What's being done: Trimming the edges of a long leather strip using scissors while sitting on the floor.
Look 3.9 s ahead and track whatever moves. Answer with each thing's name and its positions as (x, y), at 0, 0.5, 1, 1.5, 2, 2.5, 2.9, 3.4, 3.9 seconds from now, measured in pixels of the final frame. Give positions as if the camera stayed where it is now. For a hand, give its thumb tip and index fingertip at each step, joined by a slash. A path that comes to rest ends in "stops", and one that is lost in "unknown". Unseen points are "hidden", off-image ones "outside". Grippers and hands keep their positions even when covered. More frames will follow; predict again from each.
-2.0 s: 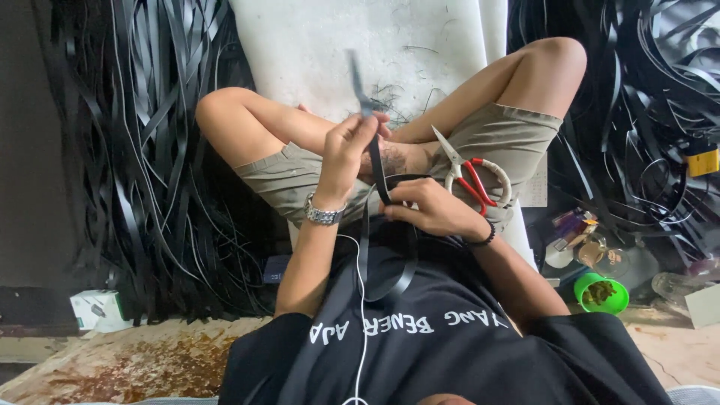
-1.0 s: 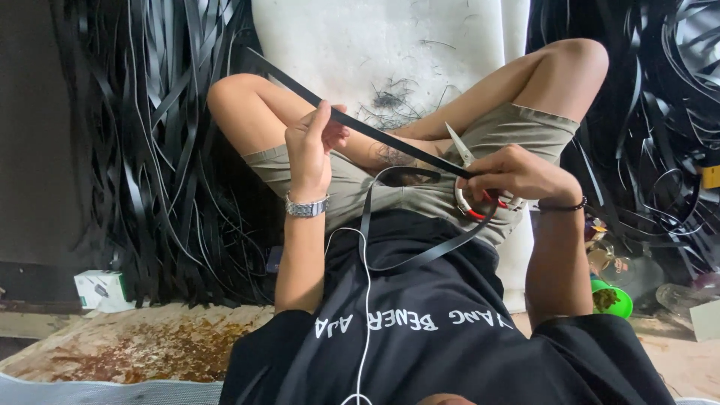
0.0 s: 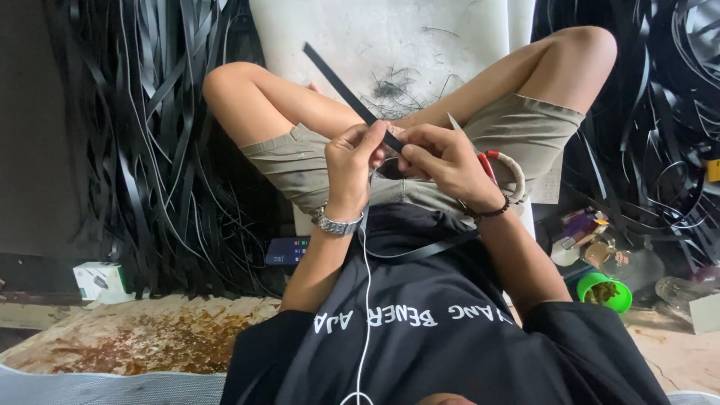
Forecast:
long black leather strip: (393, 142) (396, 151) (397, 149) (398, 150) (396, 148) (398, 147) (397, 150) (428, 111) (392, 80)
left hand: (382, 121)/(386, 133) (385, 128)/(397, 136) (384, 123)/(398, 131) (385, 125)/(394, 142) (373, 122)/(387, 135) (368, 123)/(375, 132) (350, 120)/(356, 127) (337, 135)/(341, 129) (378, 166)/(387, 159)
right hand: (406, 151)/(396, 144) (405, 155)/(400, 153) (407, 156)/(399, 151) (410, 155)/(408, 159) (405, 164)/(411, 154) (421, 150)/(405, 148) (418, 159)/(415, 174) (455, 118)/(466, 108) (412, 65)/(416, 46)

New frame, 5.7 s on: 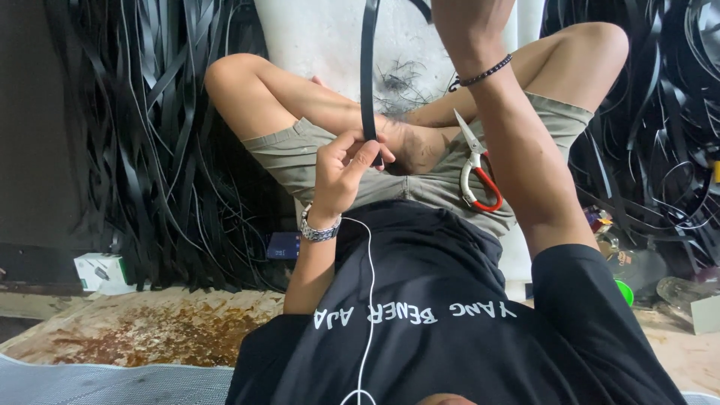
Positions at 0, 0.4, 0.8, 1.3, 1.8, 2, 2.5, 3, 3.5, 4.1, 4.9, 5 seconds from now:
long black leather strip: (368, 51) (363, 52) (377, 59) (362, 68) (369, 73) (368, 73) (368, 76) (375, 78) (370, 80) (347, 79) stops
scissors with red and white handles: (476, 163) (476, 163) (476, 163) (475, 160) (454, 188) (451, 186) (452, 181) (452, 180) (461, 172) (465, 172) (450, 179) (450, 179)
left hand: (376, 143)/(387, 144) (377, 141)/(387, 140) (383, 139)/(391, 137) (388, 143)/(372, 104) (393, 156)/(373, 110) (395, 158)/(375, 113) (394, 164)/(372, 122) (402, 175)/(379, 132) (403, 177)/(379, 134) (385, 156)/(359, 113) (394, 164)/(364, 122) (394, 164)/(365, 123)

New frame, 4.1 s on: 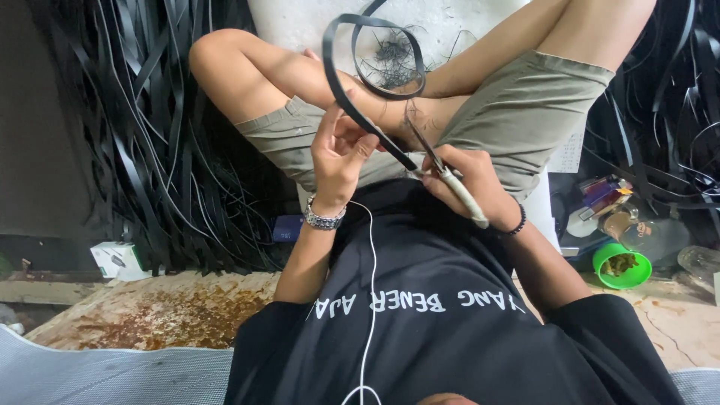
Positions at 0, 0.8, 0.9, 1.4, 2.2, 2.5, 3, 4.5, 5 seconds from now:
long black leather strip: (328, 54) (331, 56) (331, 57) (343, 60) (349, 62) (344, 62) (342, 68) (360, 75) (346, 74)
left hand: (377, 138)/(346, 92) (387, 145)/(352, 101) (387, 146)/(353, 102) (395, 154)/(364, 109) (367, 128)/(372, 106) (382, 137)/(364, 101) (384, 143)/(363, 106) (368, 126)/(374, 106) (386, 136)/(363, 101)
right hand: (422, 178)/(427, 170) (423, 177)/(432, 171) (424, 177)/(433, 170) (423, 180)/(430, 171) (425, 188)/(430, 175) (420, 179)/(428, 167) (437, 171)/(428, 171) (438, 169)/(431, 172) (423, 167)/(431, 161)

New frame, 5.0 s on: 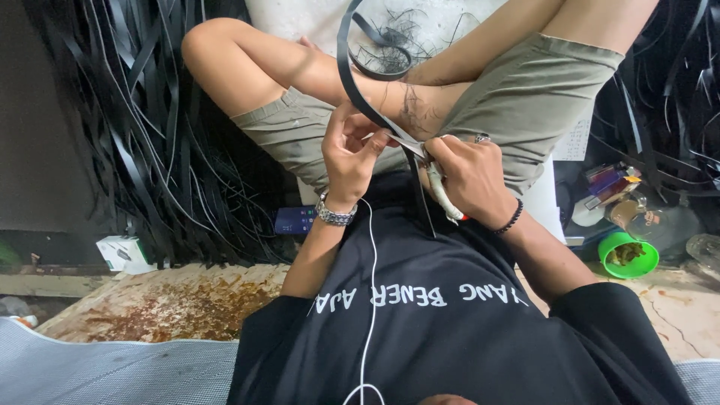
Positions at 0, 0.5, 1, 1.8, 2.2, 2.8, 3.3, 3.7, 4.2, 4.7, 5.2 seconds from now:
long black leather strip: (344, 70) (341, 70) (354, 70) (356, 75) (371, 74) (382, 74) (348, 80) (359, 82) (360, 82) (355, 82) (338, 85)
scissors with red and white handles: (428, 162) (428, 161) (426, 158) (439, 143) (440, 145) (455, 144) (466, 151) (440, 161) (438, 160) (436, 161) (432, 163)
left hand: (387, 132)/(363, 97) (385, 133)/(358, 95) (394, 138)/(368, 99) (396, 124)/(367, 82) (398, 133)/(382, 95) (402, 132)/(394, 106) (382, 128)/(365, 94) (399, 139)/(379, 104) (401, 142)/(380, 105) (388, 136)/(368, 97) (381, 128)/(351, 94)
right hand: (425, 162)/(432, 156) (426, 161)/(433, 159) (425, 156)/(424, 149) (416, 147)/(430, 144) (421, 156)/(429, 157) (431, 153)/(437, 151) (449, 155)/(461, 144) (438, 164)/(445, 159) (432, 164)/(445, 158) (441, 159)/(442, 162) (421, 166)/(436, 159)

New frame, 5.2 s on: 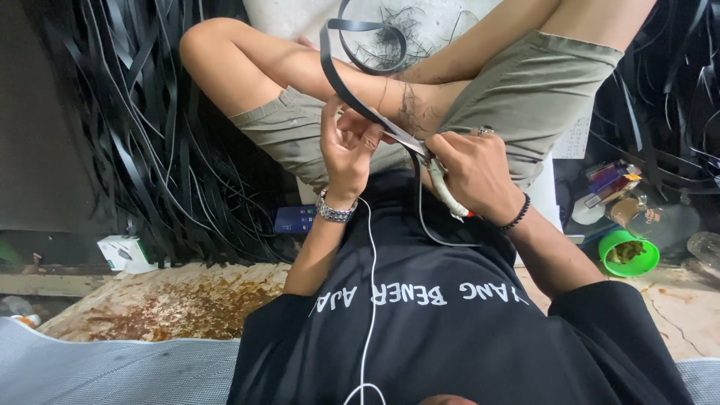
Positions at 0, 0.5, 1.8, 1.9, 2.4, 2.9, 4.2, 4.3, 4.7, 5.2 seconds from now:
long black leather strip: (335, 81) (346, 81) (358, 78) (365, 80) (338, 83) (352, 84) (337, 89) (336, 89) (348, 91) (362, 92)
left hand: (379, 125)/(348, 90) (389, 132)/(360, 95) (400, 133)/(369, 91) (398, 132)/(369, 89) (374, 116)/(342, 79) (389, 130)/(360, 91) (373, 116)/(345, 83) (376, 118)/(348, 87) (390, 127)/(361, 94) (398, 136)/(365, 89)
right hand: (420, 163)/(435, 155) (421, 159)/(434, 152) (428, 155)/(433, 143) (422, 160)/(428, 148) (424, 159)/(437, 140) (422, 160)/(432, 151) (430, 157)/(438, 142) (427, 159)/(433, 142) (425, 155)/(436, 150) (428, 154)/(437, 152)

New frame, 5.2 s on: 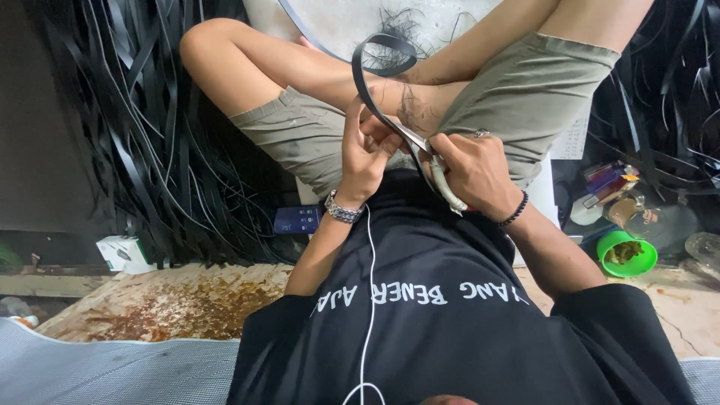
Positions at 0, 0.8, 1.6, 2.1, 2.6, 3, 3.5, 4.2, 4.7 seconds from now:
long black leather strip: (363, 92) (377, 97) (363, 91) (366, 99) (373, 103) (382, 107) (358, 93) (373, 96) (380, 100)
scissors with red and white handles: (432, 155) (447, 146) (440, 154) (429, 154) (435, 152) (435, 156) (434, 151) stops
left hand: (398, 136)/(366, 90) (409, 144)/(383, 93) (381, 113)/(352, 75) (393, 129)/(366, 89) (400, 138)/(373, 95) (389, 123)/(377, 92) (381, 113)/(350, 76) (402, 130)/(371, 82) (407, 136)/(381, 88)
right hand: (429, 155)/(438, 152) (425, 152)/(438, 155) (434, 164)/(442, 148) (432, 155)/(435, 150) (429, 150)/(437, 151) (419, 160)/(430, 160) (430, 156)/(433, 138) (441, 144)/(437, 147) (437, 142)/(441, 148)

